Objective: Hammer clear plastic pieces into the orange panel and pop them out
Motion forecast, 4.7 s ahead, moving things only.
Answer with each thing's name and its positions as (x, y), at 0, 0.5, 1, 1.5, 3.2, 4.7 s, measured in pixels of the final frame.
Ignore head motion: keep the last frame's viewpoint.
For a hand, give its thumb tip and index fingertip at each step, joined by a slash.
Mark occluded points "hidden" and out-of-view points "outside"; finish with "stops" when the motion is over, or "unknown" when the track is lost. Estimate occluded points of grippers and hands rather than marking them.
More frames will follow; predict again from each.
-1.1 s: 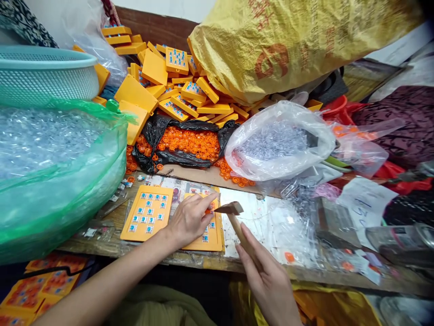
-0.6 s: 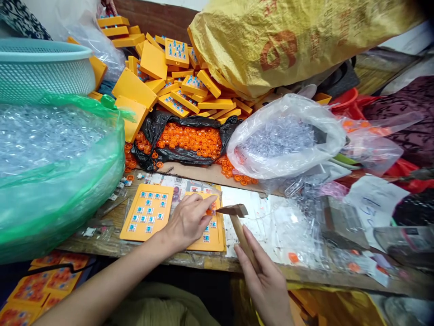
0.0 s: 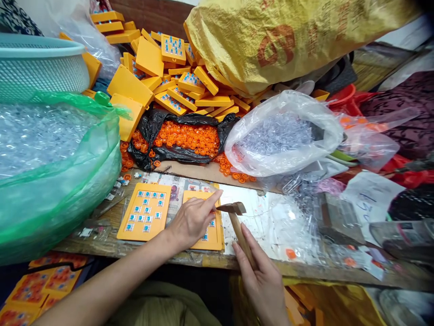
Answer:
small hammer with wooden handle: (237, 225) (235, 226) (236, 225) (251, 220) (266, 230) (222, 241)
left hand: (213, 210)/(224, 191) (210, 212)/(218, 184) (212, 208)/(215, 183) (222, 175)/(225, 177) (236, 191)/(241, 193) (196, 230)/(201, 206)
right hand: (237, 247)/(239, 224) (241, 250)/(237, 225) (238, 246)/(238, 222) (244, 232)/(256, 215) (254, 239)/(271, 223) (229, 266)/(225, 240)

